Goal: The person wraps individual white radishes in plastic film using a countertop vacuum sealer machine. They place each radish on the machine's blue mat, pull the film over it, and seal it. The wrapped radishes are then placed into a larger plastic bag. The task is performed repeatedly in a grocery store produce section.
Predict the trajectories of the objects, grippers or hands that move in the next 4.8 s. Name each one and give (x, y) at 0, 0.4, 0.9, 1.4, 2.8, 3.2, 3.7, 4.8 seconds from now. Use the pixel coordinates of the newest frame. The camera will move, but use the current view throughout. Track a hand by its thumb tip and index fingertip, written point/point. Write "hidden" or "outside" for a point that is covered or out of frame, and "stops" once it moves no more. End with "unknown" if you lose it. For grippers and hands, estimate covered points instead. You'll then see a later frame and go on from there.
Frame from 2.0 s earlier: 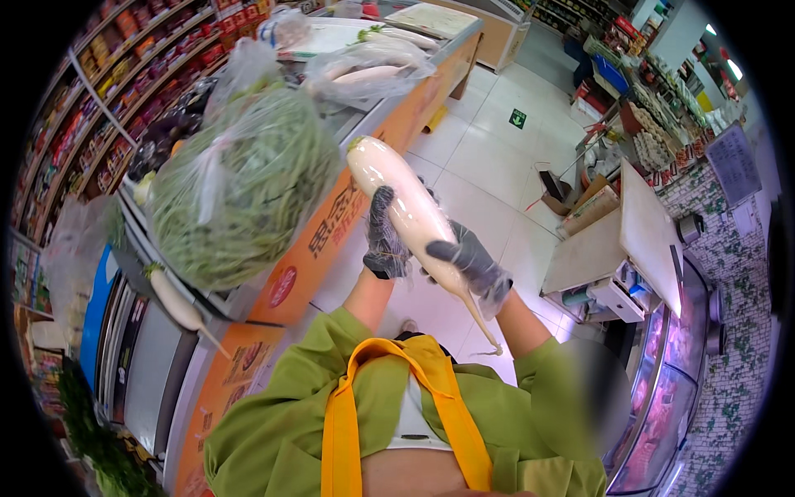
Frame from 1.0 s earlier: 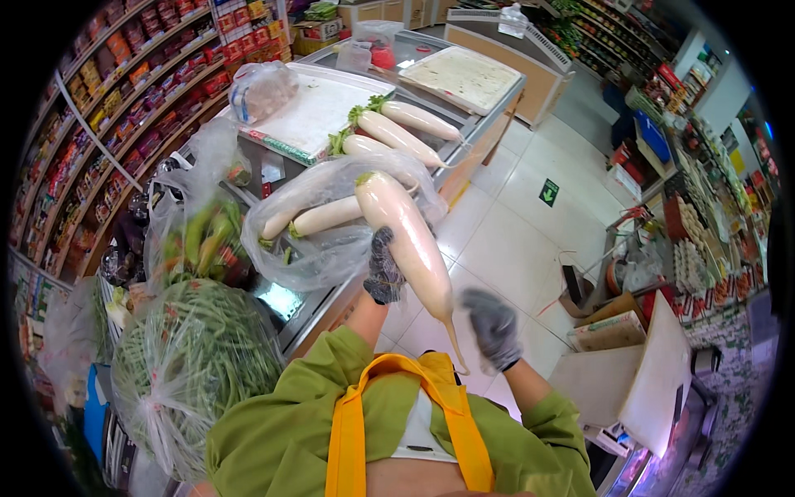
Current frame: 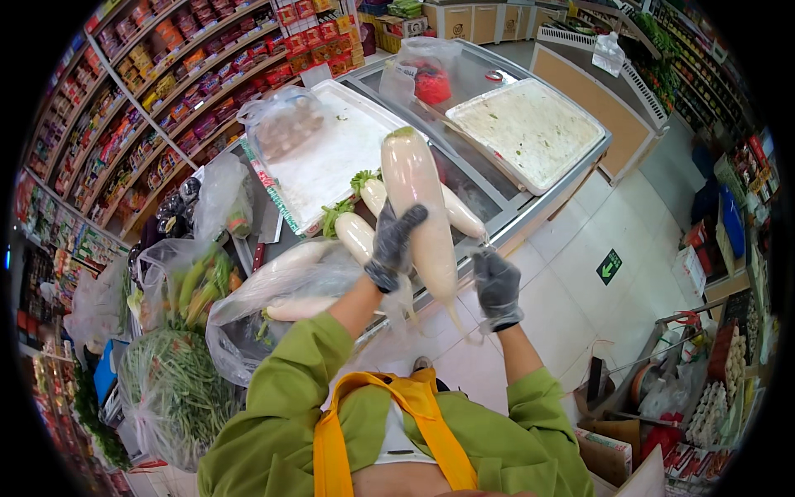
film-wrapped white radish: (420, 214) (458, 228) (474, 227) (481, 178) (450, 183) stops
slender white radish: (301, 308) (301, 308) (301, 308) (301, 308) (250, 316) (118, 385) (137, 391) (137, 391)
leafy white radish with forked root: (280, 273) (280, 273) (280, 273) (280, 273) (280, 273) (280, 273) (286, 305) (138, 362)
large clear plastic bag: (276, 313) (276, 313) (276, 313) (276, 313) (307, 334) (291, 350) (315, 341) (264, 325)
left hand: (423, 213)/(417, 189) (447, 213)/(457, 208) (496, 213)/(483, 201) (474, 166)/(467, 165) (292, 349)/(276, 332) (294, 349)/(285, 336) (273, 344)/(279, 337) (269, 357)/(251, 347)
right hand: (469, 259)/(471, 245) (467, 196)/(476, 170) (501, 204)/(504, 187) (488, 200)/(487, 150) (255, 328)/(233, 291) (132, 387)/(110, 383) (254, 374)/(246, 370) (136, 405)/(129, 394)

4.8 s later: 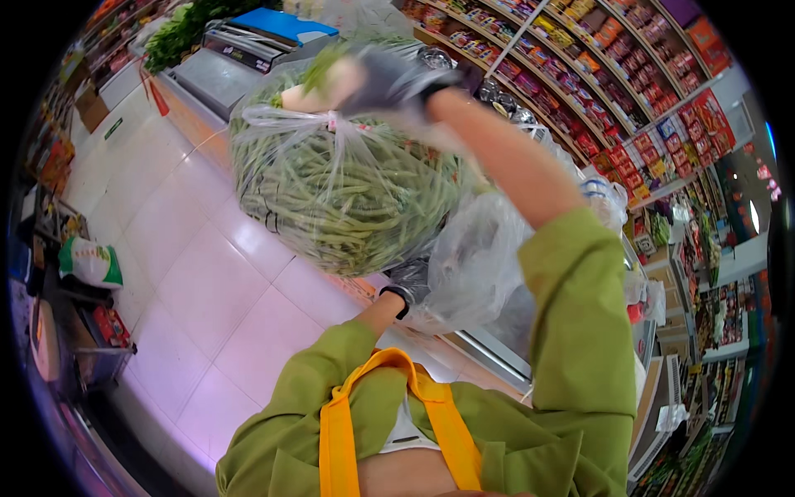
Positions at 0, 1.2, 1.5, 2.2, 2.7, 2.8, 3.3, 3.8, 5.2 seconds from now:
large clear plastic bag: (478, 267) outside (608, 487) (607, 418) (630, 421) (624, 417) (630, 414) (644, 412) (630, 425)
left hand: (436, 275)/(431, 247) (567, 494)/(575, 490) (599, 474)/(606, 473) (593, 428)/(592, 424) (612, 430)/(606, 429) (606, 424)/(599, 423) (613, 432)/(609, 431) (631, 427)/(615, 427) (626, 439)/(621, 438)
right hand: (341, 106)/(348, 90) outside (586, 496)/outside (609, 404)/(606, 408) (639, 400)/(637, 403) (639, 400)/(638, 401) (621, 421)/(623, 414) (647, 398)/(645, 394) (634, 397)/(633, 396)

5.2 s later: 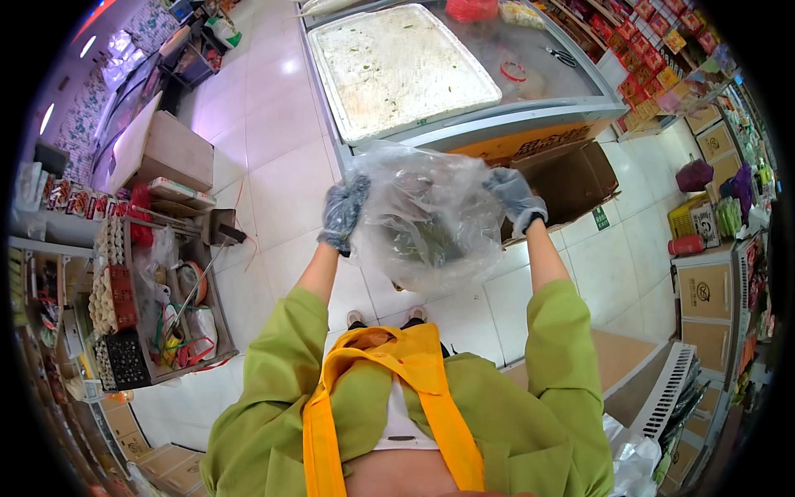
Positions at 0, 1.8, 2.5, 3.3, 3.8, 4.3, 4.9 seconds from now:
large clear plastic bag: (426, 217) (488, 201) (459, 195) (487, 216) (458, 208) (457, 203) (449, 190)
left hand: (362, 180)/(364, 182) (485, 130)/(470, 115) (424, 174)/(410, 168) (424, 209)/(416, 210) (402, 180)/(398, 176) (390, 186)/(381, 181) (430, 157)/(439, 143)
right hand: (485, 176)/(486, 178) (531, 134)/(532, 130) (520, 200)/(526, 199) (540, 204)/(553, 197) (525, 186)/(526, 186) (530, 196)/(530, 199) (472, 173)/(460, 131)

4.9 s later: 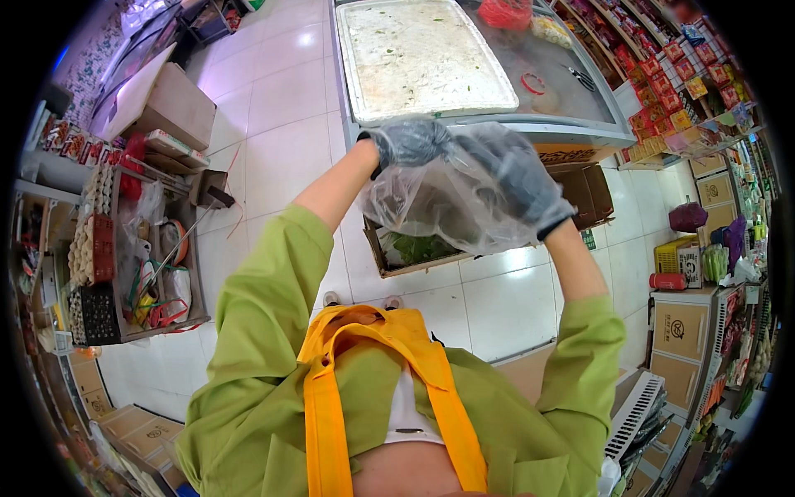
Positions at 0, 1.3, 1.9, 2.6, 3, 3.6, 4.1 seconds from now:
large clear plastic bag: (453, 186) (429, 217) (408, 224) (447, 186) (457, 183) (447, 222) (445, 225)
left hand: (439, 151)/(450, 139) (398, 234)/(382, 215) (384, 235)/(389, 226) (400, 186)/(400, 167) (415, 172)/(397, 159) (475, 273)/(476, 262) (412, 259)/(417, 247)
right hand: (480, 174)/(476, 131) (465, 177)/(467, 161) (435, 201)/(433, 195) (544, 176)/(535, 169) (545, 220)/(539, 207) (486, 252)/(489, 235) (478, 175)/(476, 173)

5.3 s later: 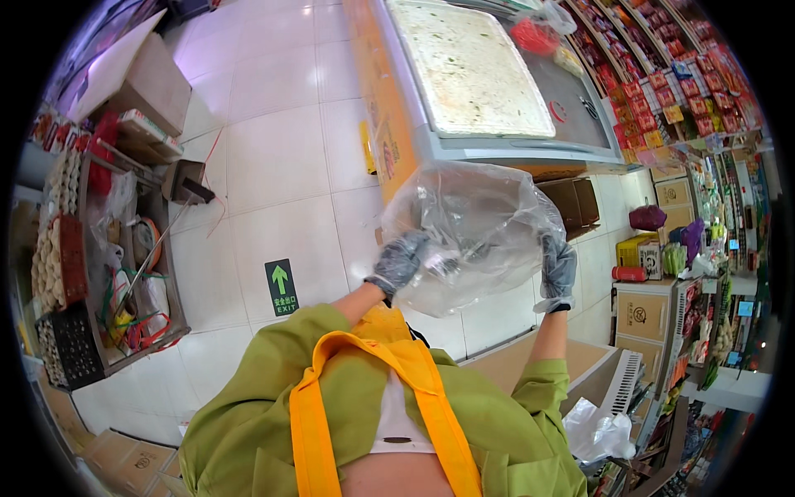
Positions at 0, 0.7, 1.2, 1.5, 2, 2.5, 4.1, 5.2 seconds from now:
large clear plastic bag: (472, 236) (502, 237) (492, 225) (424, 222) (242, 213) (151, 189) (99, 165) (143, 185)
left hand: (420, 253)/(426, 237) (426, 224)/(424, 208) (398, 192)/(394, 191) (320, 196)/(321, 193) (174, 241)/(170, 230) (153, 212)/(156, 210) (105, 171)/(106, 172) (160, 214)/(159, 211)
right hand: (547, 237)/(543, 235) (541, 239)/(542, 228) (532, 213)/(529, 206) (481, 194)/(482, 181) (294, 167)/(298, 162) (205, 142)/(208, 137) (130, 145)/(132, 139) (171, 184)/(171, 182)

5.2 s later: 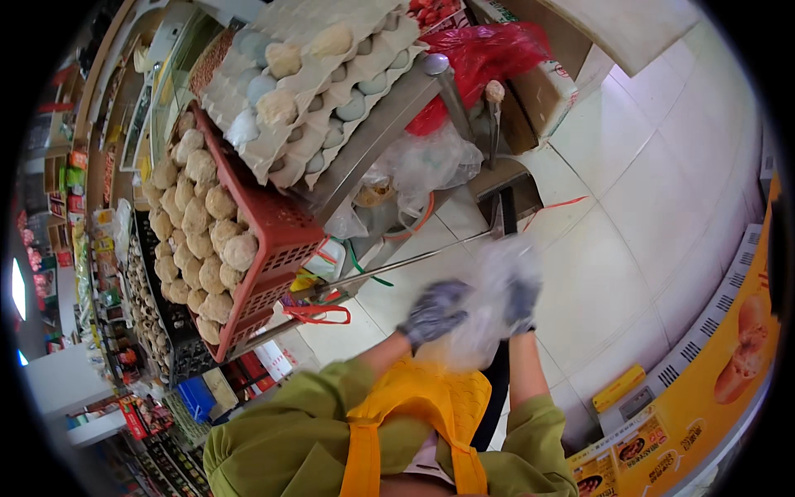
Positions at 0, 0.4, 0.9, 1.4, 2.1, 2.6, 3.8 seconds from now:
large clear plastic bag: (487, 298) (394, 184) (405, 137) (418, 170) hidden hidden hidden
left hand: (461, 320)/(463, 297) (381, 205)/(371, 191) (409, 149)/(398, 125) (551, 271)/(551, 265) (752, 283)/(749, 272) unknown
right hand: (507, 279)/(510, 269) (432, 259)/(450, 233) (467, 285)/(470, 279) (593, 373)/(593, 365) unknown

